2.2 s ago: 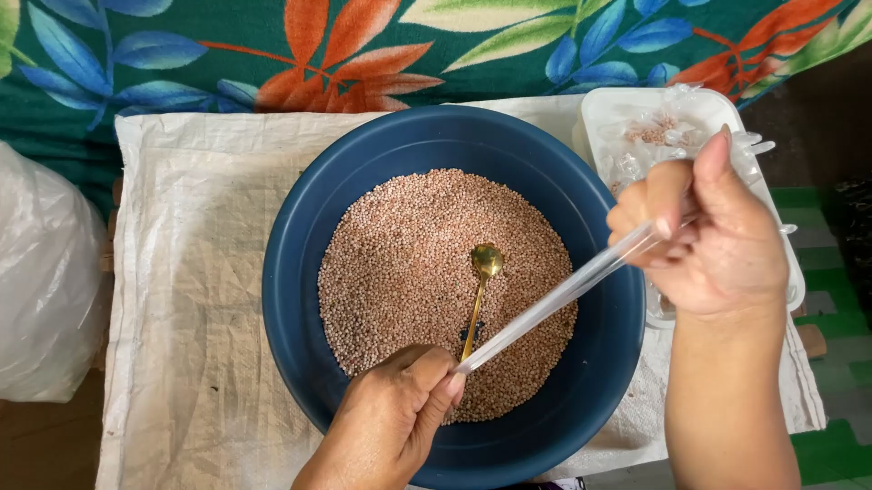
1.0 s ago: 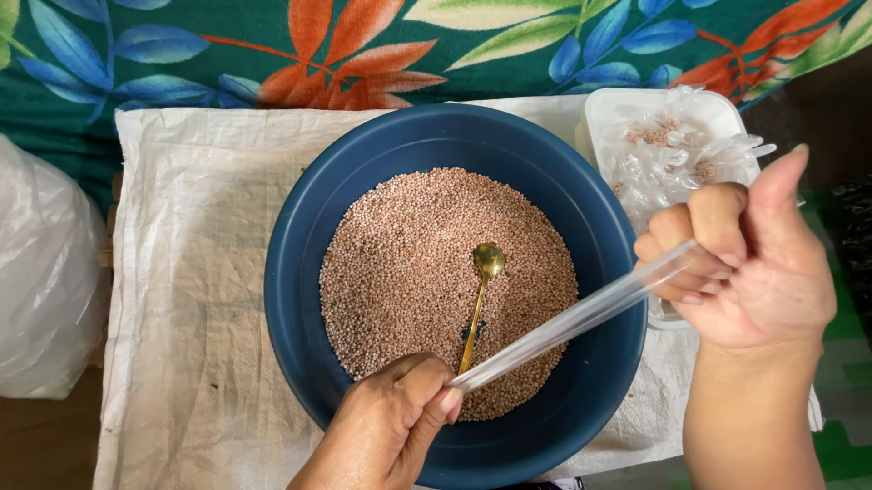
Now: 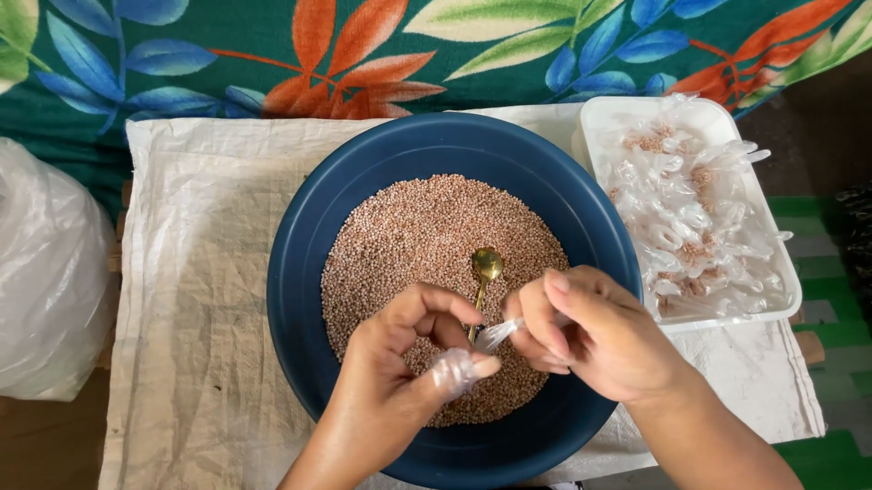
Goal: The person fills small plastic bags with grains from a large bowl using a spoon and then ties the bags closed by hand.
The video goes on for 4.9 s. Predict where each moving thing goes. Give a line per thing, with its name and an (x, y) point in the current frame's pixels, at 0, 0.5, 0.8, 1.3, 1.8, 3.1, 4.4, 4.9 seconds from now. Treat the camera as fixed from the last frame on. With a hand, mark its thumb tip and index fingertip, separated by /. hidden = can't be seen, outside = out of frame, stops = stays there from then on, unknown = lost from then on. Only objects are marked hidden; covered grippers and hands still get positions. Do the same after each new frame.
small clear plastic bag: (474, 354) (444, 285) (427, 281) (457, 302) (445, 286) (469, 315) (725, 233) hidden
left hand: (493, 362)/(475, 321) (446, 318)/(448, 311) (430, 306)/(422, 306) (467, 342)/(479, 329) (461, 319)/(438, 302) (467, 339)/(465, 298) (24, 209)/(20, 194) (34, 159)/(13, 162)
right hand: (551, 281)/(560, 351) (436, 371)/(440, 363) (434, 358)/(465, 334) (468, 304)/(476, 303) (476, 307)/(471, 298) (499, 301)/(507, 331) (678, 219)/(689, 205) (487, 352)/(483, 338)

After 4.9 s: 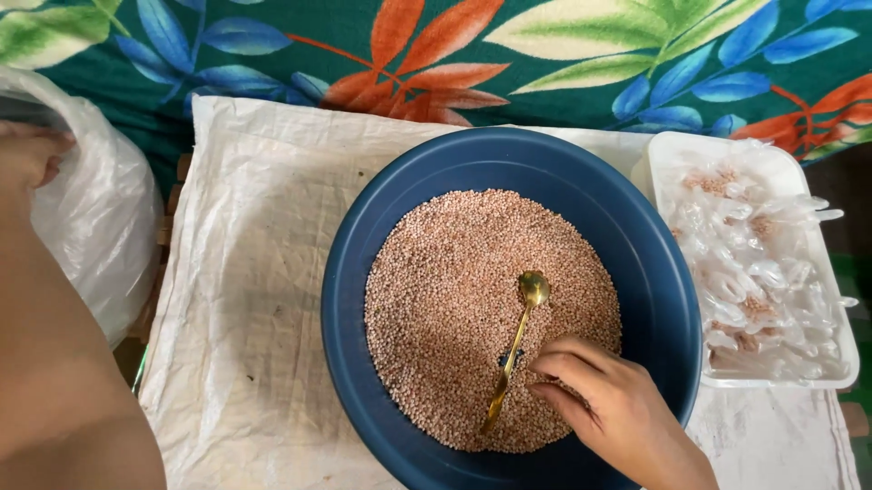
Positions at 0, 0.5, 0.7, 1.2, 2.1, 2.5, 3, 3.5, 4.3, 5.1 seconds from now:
long gold spoon: (520, 333) (520, 333) (520, 333) (520, 333) (617, 291) (563, 306) (664, 306) (725, 288) (682, 300) (630, 338)
small clear plastic bag: hidden hidden (384, 200) (536, 369) (472, 368) (481, 384) (485, 394) (483, 395) (482, 376) (503, 342)
right hand: (537, 388)/(535, 373) (563, 388)/(536, 363) (579, 366)/(483, 329) (526, 357)/(497, 365) (643, 274)/(624, 273) (595, 278)/(563, 290) (749, 260)/(719, 258) outside/(839, 242) (773, 255)/(742, 251) (668, 303)/(633, 313)

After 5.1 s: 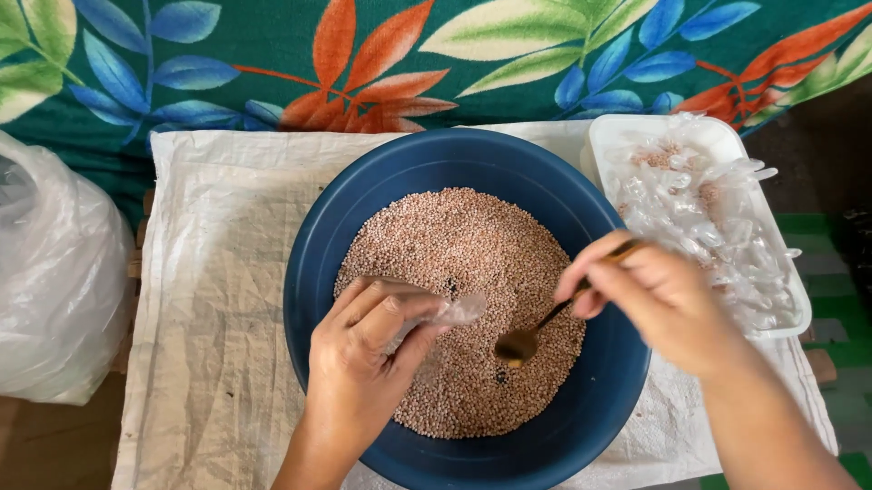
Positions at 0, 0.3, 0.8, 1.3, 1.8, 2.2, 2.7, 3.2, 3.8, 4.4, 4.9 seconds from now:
long gold spoon: (563, 304) (543, 333) (625, 205) (492, 352) (481, 332) stops
small clear plastic bag: (443, 320) (434, 321) (439, 329) (435, 327) (480, 294) (456, 306) (559, 266) (561, 256) (614, 268) (571, 311) (602, 251)
left hand: (451, 318)/(438, 307) (436, 321)/(428, 270) (437, 328)/(415, 259) (435, 327)/(402, 257) (450, 330)/(421, 256) (479, 334)/(480, 271) (490, 342)/(489, 376) (458, 373)/(466, 411) (477, 363)/(487, 408) (464, 384)/(472, 390) (472, 358)/(483, 405)
right hand: (596, 268)/(569, 282) (573, 277)/(563, 288) (753, 150)/(719, 143) (493, 425)/(467, 409) (533, 261)/(534, 254) (486, 282)/(486, 282) (660, 154)/(650, 157) (711, 132)/(681, 113) (505, 297)/(526, 350) (722, 169)/(654, 256) (499, 338)/(478, 364)

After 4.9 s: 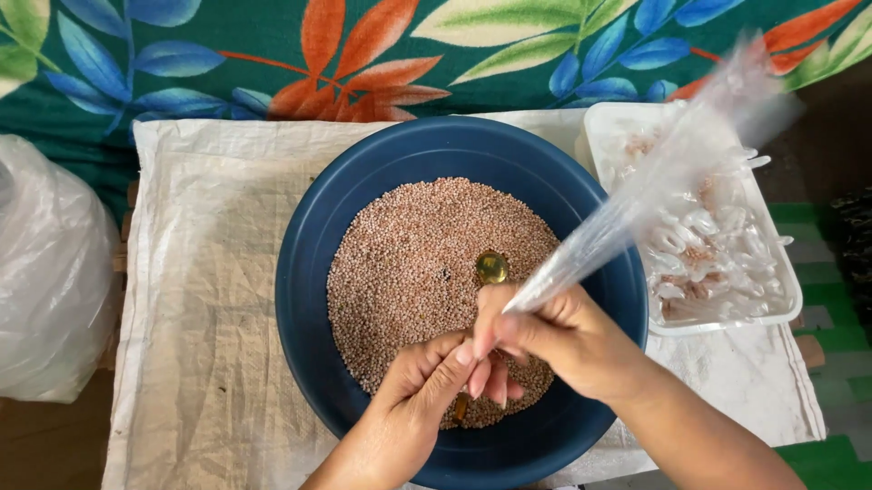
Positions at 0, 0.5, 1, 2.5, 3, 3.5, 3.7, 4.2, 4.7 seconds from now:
small clear plastic bag: (599, 238) (566, 271) (500, 353) (441, 273) (477, 314) (468, 311) (462, 310) (454, 320) (454, 322)
left hand: (468, 347)/(480, 394) (453, 348)/(458, 353) (475, 294)/(454, 296) (458, 314)/(466, 288) (460, 315)/(475, 281) (495, 330)/(479, 303) (493, 336)/(469, 305) (477, 335)/(457, 310) (468, 338)/(449, 317)
right hand: (496, 327)/(474, 353) (655, 188)/(651, 244) (611, 360)/(613, 419) (474, 312)/(470, 298) (514, 312)/(503, 310) (504, 303)/(496, 302) (497, 310)/(491, 314) (499, 317)/(510, 327) (480, 305)/(498, 322)

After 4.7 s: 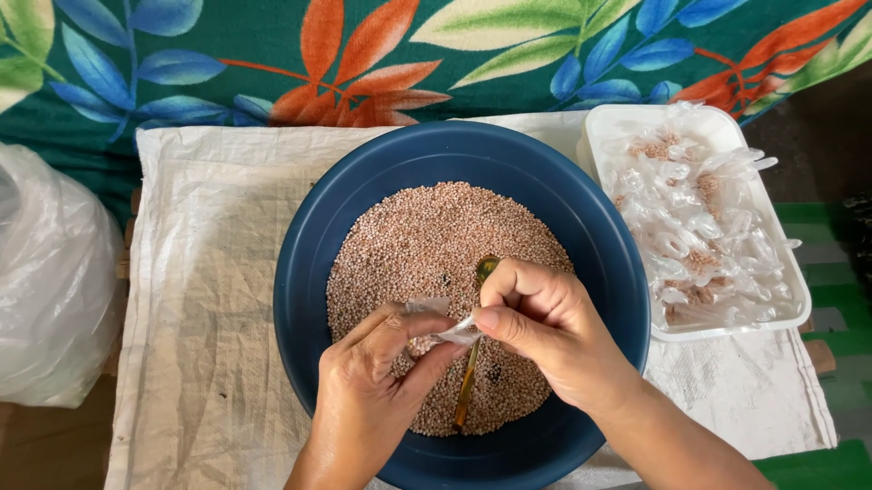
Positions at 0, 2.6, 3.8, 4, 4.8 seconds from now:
long gold spoon: (474, 348) (474, 348) (478, 326) (477, 326) (519, 305)
small clear plastic bag: hidden outside (424, 312) (423, 312) (410, 332)
left hand: (464, 347)/(445, 326) outside (441, 335)/(417, 325) (424, 323)/(419, 316) (410, 334)/(415, 323)
right hand: (475, 314)/(494, 330) (519, 344)/(501, 329) (466, 406)/(466, 398) (469, 404)/(468, 399) (570, 242)/(556, 250)

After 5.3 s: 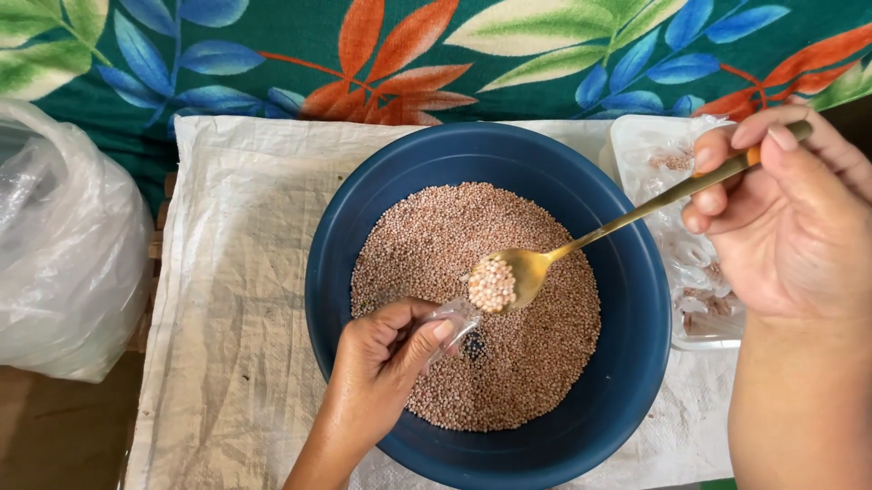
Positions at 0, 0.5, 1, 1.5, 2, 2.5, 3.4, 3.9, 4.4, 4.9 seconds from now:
long gold spoon: (620, 222) (635, 238) (537, 338) (659, 242) (666, 231) (534, 328) (507, 346) stops
small clear plastic bag: (452, 329) (454, 321) (473, 326) (476, 322) (475, 301) (478, 299) (510, 277) (494, 299) (583, 302) (540, 289)
left hand: (447, 324)/(456, 331) (442, 325)/(456, 318) (488, 334)/(484, 319) (490, 329)/(483, 304) (483, 322)/(471, 288) (475, 306)/(475, 264) (489, 308)/(475, 258) (444, 307)/(441, 263) (441, 305)/(437, 279) (433, 304)/(435, 279)
right hand: (766, 141)/(741, 146) (854, 196)/(804, 182) (573, 287)/(555, 302) (790, 194)/(765, 191) outside/(848, 166) (588, 293)/(567, 294) (557, 265)/(573, 260) (576, 263)/(580, 262) (708, 258)/(711, 244) (618, 266)/(626, 263)

